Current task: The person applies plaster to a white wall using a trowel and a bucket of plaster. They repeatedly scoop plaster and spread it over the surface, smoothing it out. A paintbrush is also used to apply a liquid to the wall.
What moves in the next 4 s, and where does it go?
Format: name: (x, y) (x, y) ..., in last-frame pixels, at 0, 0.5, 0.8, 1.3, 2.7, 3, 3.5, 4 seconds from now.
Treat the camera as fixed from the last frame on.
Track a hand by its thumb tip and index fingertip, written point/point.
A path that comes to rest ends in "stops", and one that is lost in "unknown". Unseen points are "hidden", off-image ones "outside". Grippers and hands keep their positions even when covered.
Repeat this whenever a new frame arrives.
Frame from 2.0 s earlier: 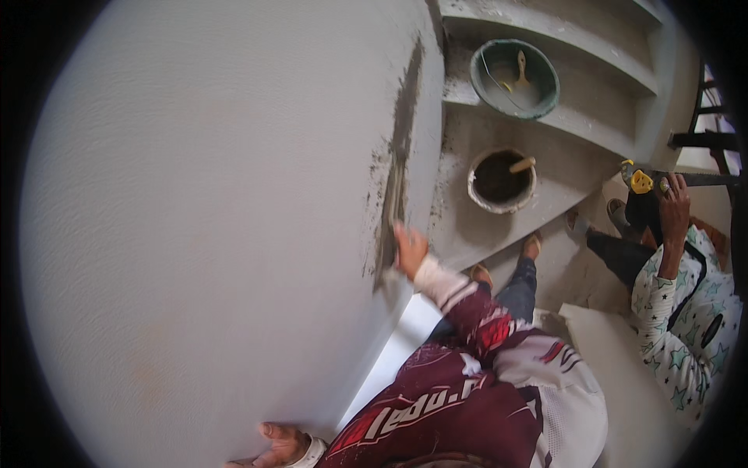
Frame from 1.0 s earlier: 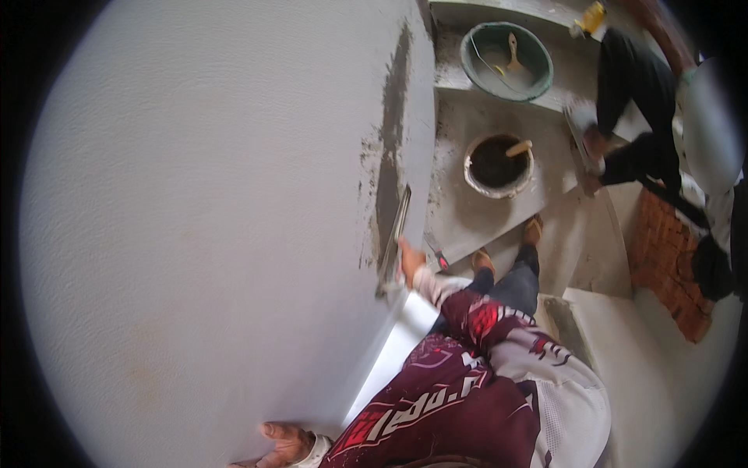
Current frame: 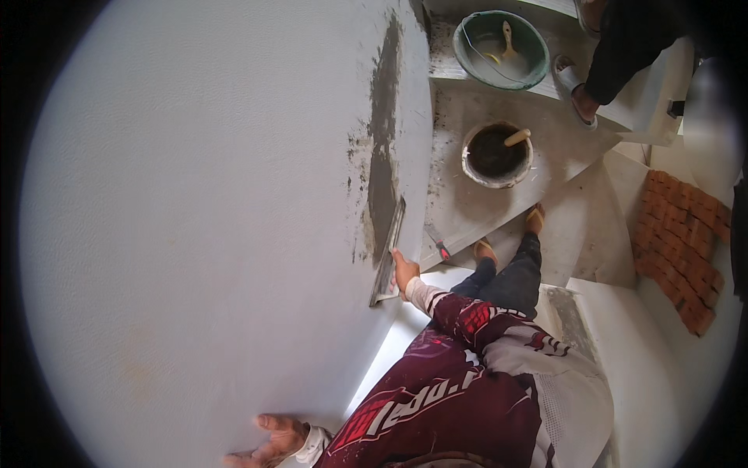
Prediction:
metal plastering trowel: (389, 252) (390, 167) (386, 207) (382, 184) (586, 181) (567, 139) (641, 178) (605, 151)
right hand: (395, 237)/(391, 251) (396, 173)/(397, 185) (392, 202)/(387, 220) (383, 177)/(387, 193) (587, 177)/(586, 181) (578, 150)/(572, 149) (644, 190)/(633, 187) (618, 167)/(607, 179)

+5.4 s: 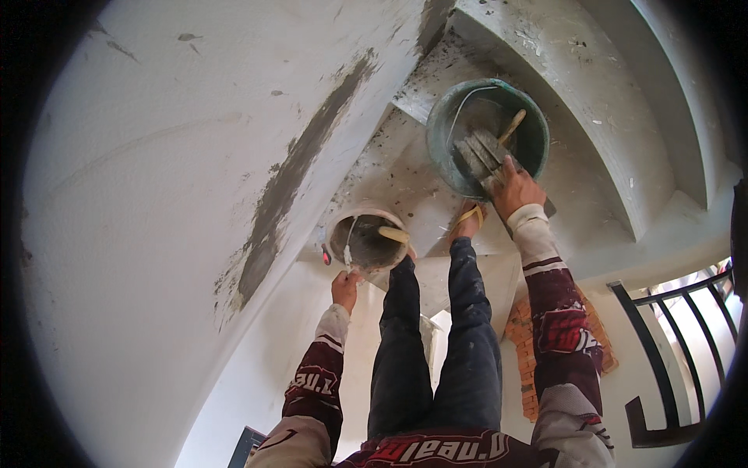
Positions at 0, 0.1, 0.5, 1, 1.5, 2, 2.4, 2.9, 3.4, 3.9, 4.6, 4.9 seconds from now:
metal plastering trowel: (493, 167) (487, 170) (496, 184) (482, 175) (499, 197) (514, 209) (512, 219) (555, 214) hidden hidden (59, 257) hidden
white plaster bucket: (368, 241) (356, 243) (338, 252) stops
green water bucket: (486, 135) (486, 135) (486, 135) (486, 135) (496, 138) (528, 160) (514, 160) (522, 165) stops
left hand: (355, 269)/(356, 280) (348, 270)/(349, 276) (330, 272)/(328, 274) (416, 190)/(404, 177) (519, 156)/(508, 166) (533, 168)/(523, 183) (474, 150)/(456, 146) (454, 222)/(422, 185) unknown
right hand: (496, 186)/(507, 159) (491, 187)/(502, 160) (509, 189)/(524, 171) (491, 178)/(507, 162) (520, 209)/(521, 202) (531, 219)/(521, 221) (535, 227)/(524, 224) (571, 229)/(558, 221) (93, 355)/(86, 159) unknown

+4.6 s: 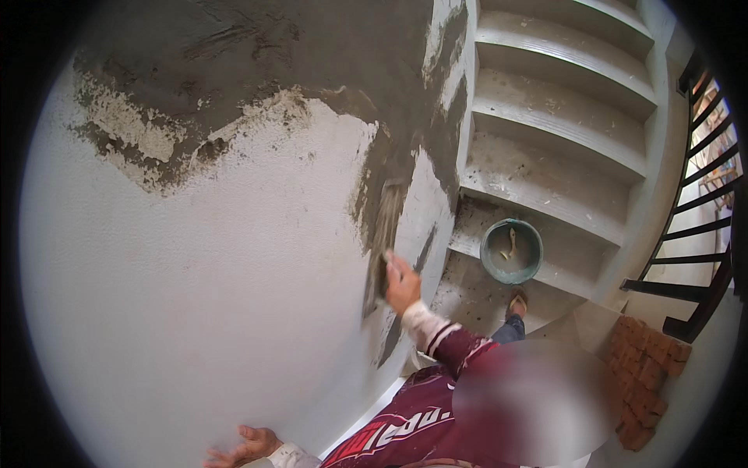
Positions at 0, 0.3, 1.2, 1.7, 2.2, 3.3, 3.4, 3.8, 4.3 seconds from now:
metal plastering trowel: (382, 248) (387, 174) (415, 65) (390, 122) (370, 233) (536, 287) (544, 305) (552, 315) (549, 324)
right hand: (396, 248)/(392, 235) (402, 192)/(396, 181) (423, 79)/(420, 81) (404, 125)/(405, 114) (379, 244)/(379, 225) (538, 296)/(533, 300) (546, 311)/(541, 316) (557, 324)/(562, 326) (554, 330)/(558, 330)

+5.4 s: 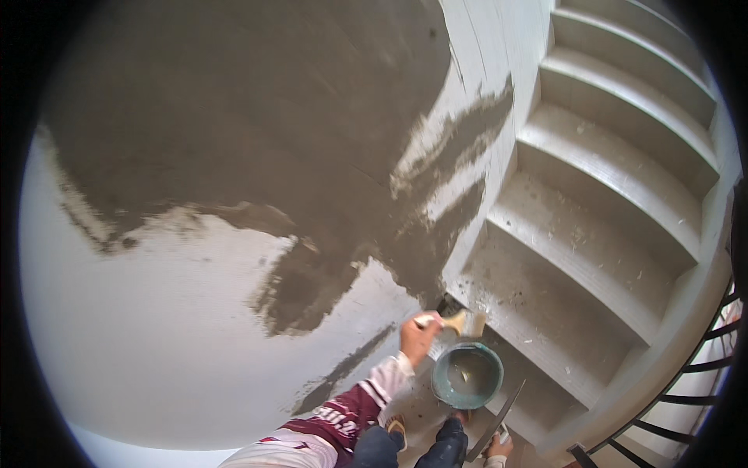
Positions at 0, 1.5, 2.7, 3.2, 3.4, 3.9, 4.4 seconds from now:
metal plastering trowel: (497, 421) (373, 156) (354, 144) (351, 225) (361, 96) (374, 53) (416, 79)
wooden-handled paintbrush: (456, 322) (166, 351) (168, 352) (163, 354) (165, 350) stops
left hand: (437, 321)/(438, 319) (129, 359)/(134, 351) (117, 350)/(122, 339) (113, 350)/(118, 340) (112, 350)/(119, 340) (115, 348)/(121, 338) (118, 347)/(122, 336)
right hand: (496, 432)/(502, 430) (388, 167)/(395, 154) (368, 179)/(377, 155) (359, 242)/(366, 218) (365, 148)/(365, 126) (381, 80)/(392, 64) (419, 102)/(437, 95)

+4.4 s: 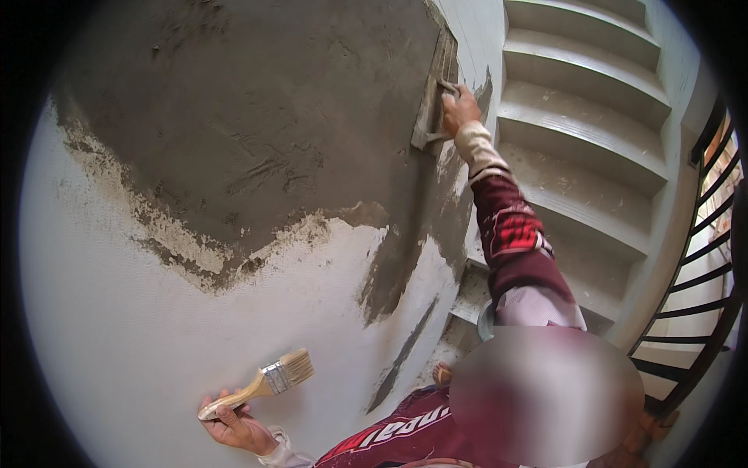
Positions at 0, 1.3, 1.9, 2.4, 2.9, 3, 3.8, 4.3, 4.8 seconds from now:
metal plastering trowel: (435, 91) (414, 255) (436, 203) (424, 198) (421, 270) (442, 256) (465, 203) (455, 153) (419, 194)
wooden-handled paintbrush: (263, 383) (255, 386) (251, 385) (251, 382) (242, 390) (236, 388) (251, 377) (249, 386) (254, 381)
left hand: (214, 405)/(207, 393) (204, 408)/(202, 398) (200, 412)/(199, 400) (201, 405)/(203, 398) (194, 412)/(197, 401) (194, 415)/(198, 401) (198, 383)/(209, 376) (197, 396)/(209, 387) (202, 410)/(215, 404)
right hand: (443, 110)/(451, 101) (418, 274)/(424, 256) (434, 222)/(438, 213) (434, 223)/(437, 211) (428, 278)/(431, 269) (442, 258)/(443, 253) (466, 215)/(469, 209) (465, 165)/(468, 153) (427, 216)/(430, 198)

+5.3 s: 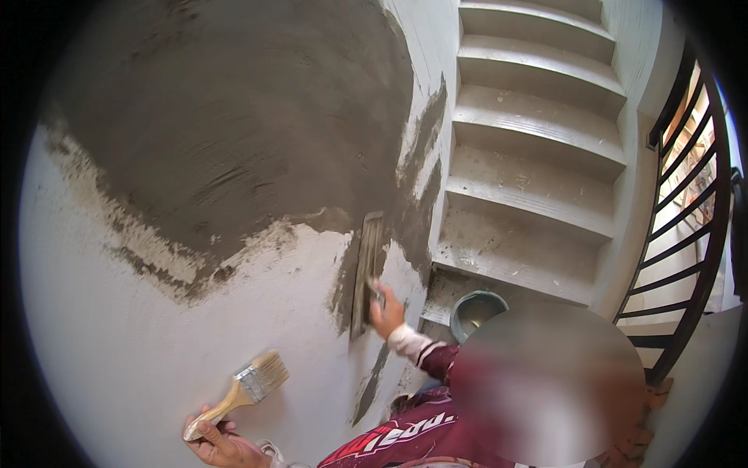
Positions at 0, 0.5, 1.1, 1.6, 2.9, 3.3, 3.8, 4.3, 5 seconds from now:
metal plastering trowel: (367, 275) (372, 265) (472, 248) (476, 221) (396, 215) (391, 208) (385, 201) (386, 229) (379, 208)
wooden-handled paintbrush: (242, 392) (244, 389) (432, 182) (420, 60) (264, 423) (269, 405) (269, 401) stops
left hand: (195, 423)/(195, 412) (199, 416)/(198, 406) (432, 167)/(419, 165) (418, 48)/(405, 47) (222, 424)/(210, 441) (216, 427)/(221, 416) (217, 426)/(209, 412) stops
right hand: (379, 292)/(378, 271) (383, 281)/(388, 259) (476, 264)/(485, 251) (479, 230)/(486, 220) (404, 220)/(405, 205) (404, 211)/(404, 192) (398, 210)/(394, 189) (397, 237)/(394, 216) (394, 220)/(392, 200)

